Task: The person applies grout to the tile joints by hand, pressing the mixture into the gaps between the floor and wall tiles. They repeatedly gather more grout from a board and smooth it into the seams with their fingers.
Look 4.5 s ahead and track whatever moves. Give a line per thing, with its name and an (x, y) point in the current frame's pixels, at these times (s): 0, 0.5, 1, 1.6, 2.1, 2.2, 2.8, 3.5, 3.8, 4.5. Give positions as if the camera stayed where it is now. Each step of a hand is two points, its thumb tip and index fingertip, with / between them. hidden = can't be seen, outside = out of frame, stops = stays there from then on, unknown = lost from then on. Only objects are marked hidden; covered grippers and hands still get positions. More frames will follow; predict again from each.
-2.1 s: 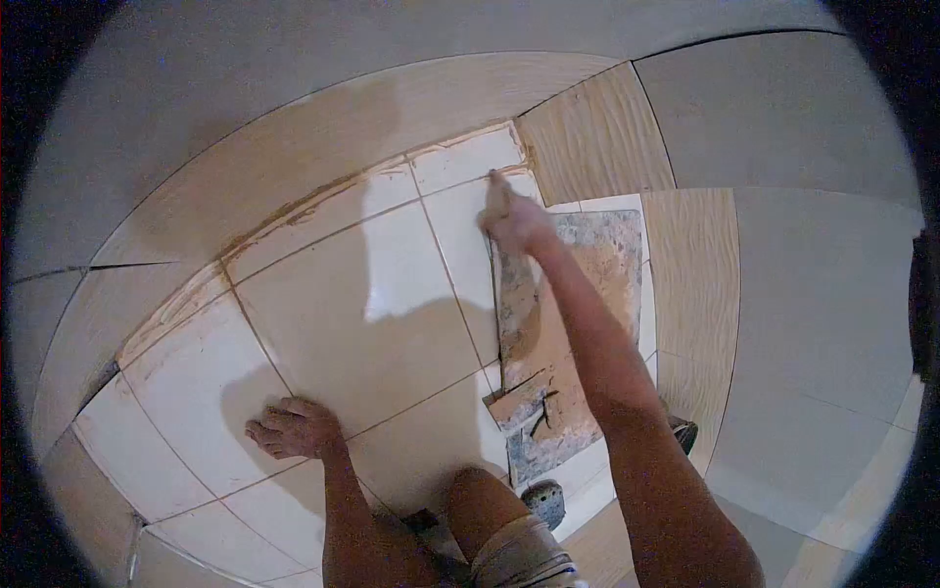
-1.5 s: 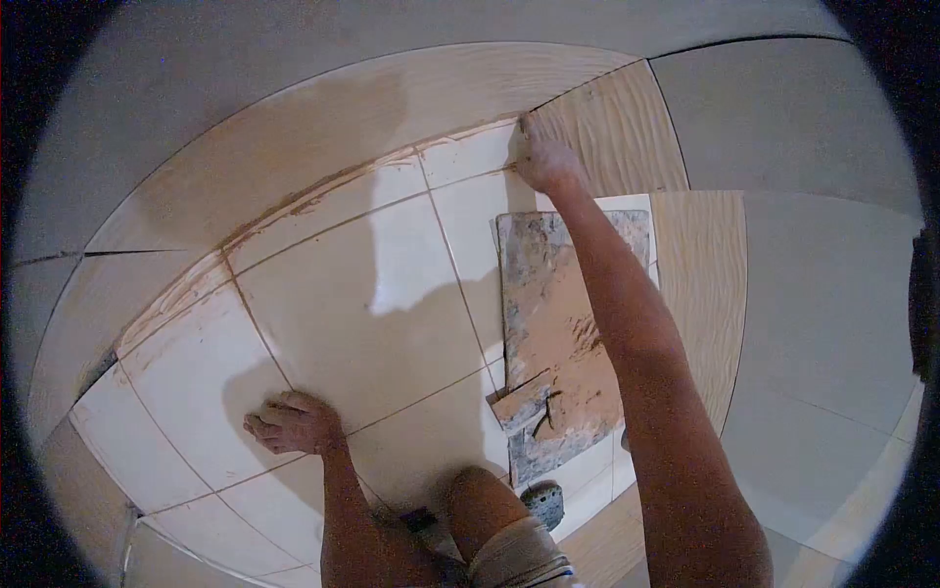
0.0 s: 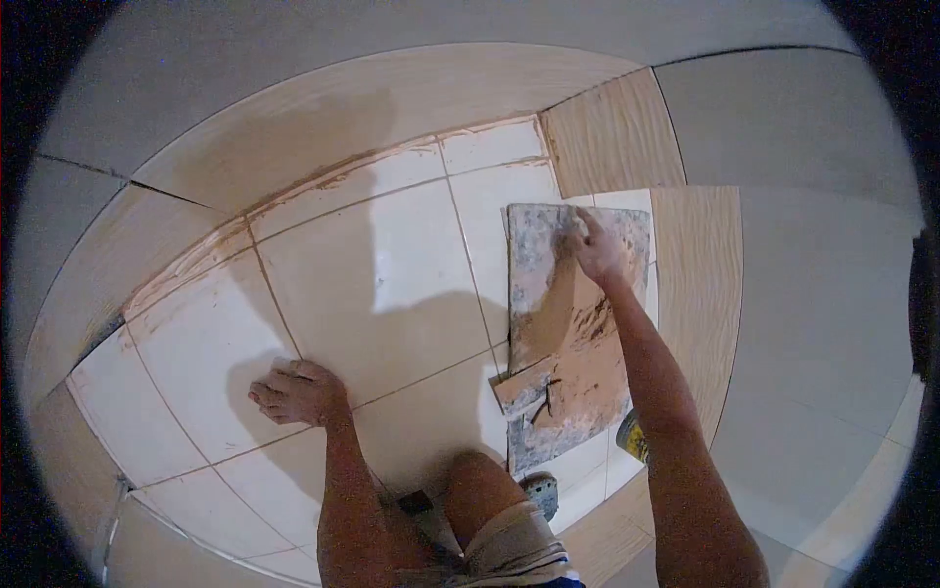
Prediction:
left hand: (291, 362)/(271, 373) (294, 369)/(277, 373) (293, 371)/(282, 378) (291, 374)/(273, 381) (290, 372)/(269, 381) (291, 371)/(272, 379) (289, 370)/(269, 379) (287, 377)/(265, 385) (279, 379)/(264, 387) (279, 379)/(262, 381)
right hand: (569, 235)/(575, 214) (607, 344)/(617, 326) (599, 354)/(608, 343) (574, 349)/(576, 341) (570, 341)/(571, 334) (568, 343)/(576, 334) (545, 339)/(552, 338) (289, 444)/(264, 423) (232, 489)/(212, 480) (254, 472)/(221, 467)

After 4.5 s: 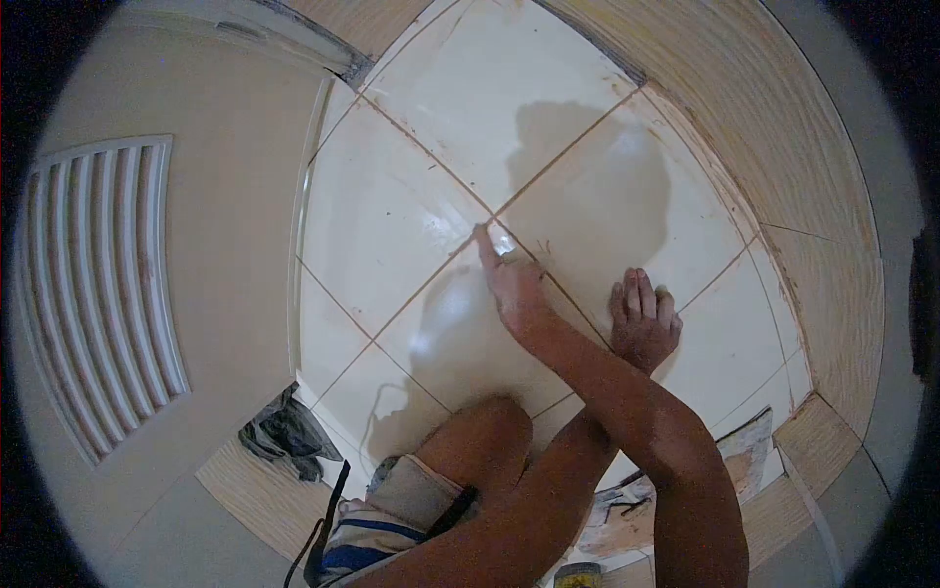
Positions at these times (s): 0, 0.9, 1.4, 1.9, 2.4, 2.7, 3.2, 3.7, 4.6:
left hand: (672, 309)/(660, 288) (671, 305)/(657, 276) (672, 311)/(665, 293) (683, 321)/(674, 305) (680, 319)/(672, 306) (680, 319)/(672, 306) (680, 318)/(676, 305) stops
right hand: (500, 278)/(486, 229) (708, 378)/(720, 357) (670, 511)/(686, 519) (655, 512)/(679, 512) (685, 520)/(696, 524) (740, 460)/(753, 455) (759, 441)/(776, 435) (780, 426)/(796, 420) (768, 423)/(792, 411)

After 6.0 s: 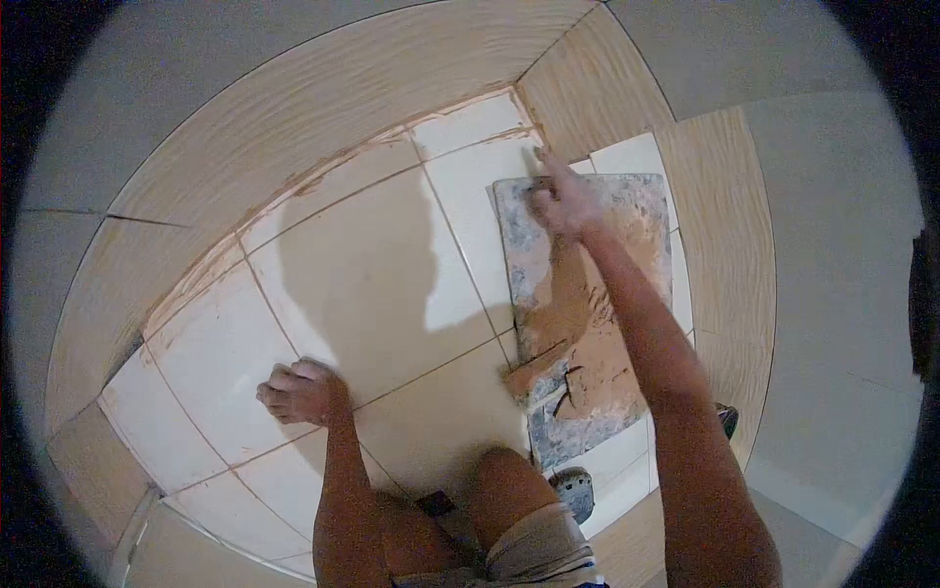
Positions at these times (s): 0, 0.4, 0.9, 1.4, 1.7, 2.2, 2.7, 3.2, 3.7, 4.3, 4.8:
right hand: (537, 198)/(539, 156) (517, 198)/(529, 155) (528, 202)/(528, 166) (541, 176)/(547, 142) (554, 191)/(555, 163) (599, 263)/(611, 234) (575, 327)/(587, 293) (600, 358)/(623, 320) (578, 361)/(612, 333) (581, 362)/(605, 332) (604, 352)/(637, 321)

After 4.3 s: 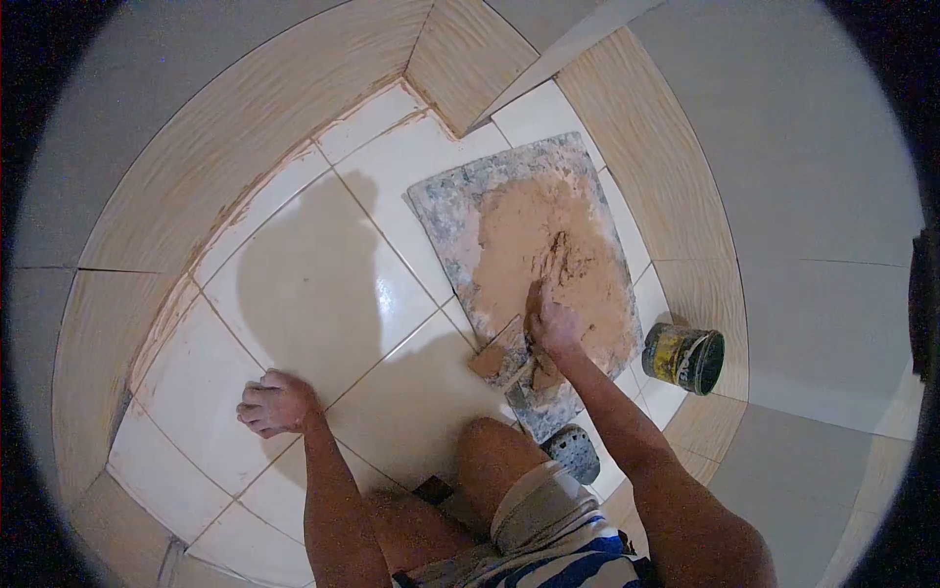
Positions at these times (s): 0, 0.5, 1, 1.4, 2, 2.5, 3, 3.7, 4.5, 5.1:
right hand: (533, 316)/(549, 281) (554, 300)/(580, 263) (532, 304)/(544, 266) (444, 149)/(435, 136) (468, 169)/(463, 132) (472, 117)/(466, 110) (505, 168)/(503, 157) (451, 140)/(445, 107) (473, 179)/(465, 154) (517, 222)/(526, 173)

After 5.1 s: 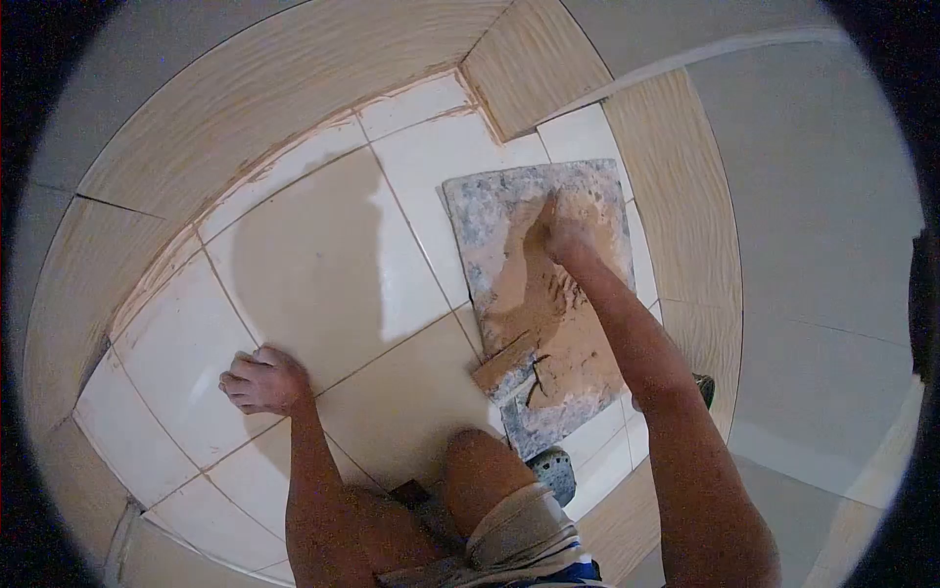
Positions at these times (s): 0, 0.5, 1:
right hand: (544, 238)/(561, 190) (504, 249)/(510, 227) (498, 254)/(495, 242)

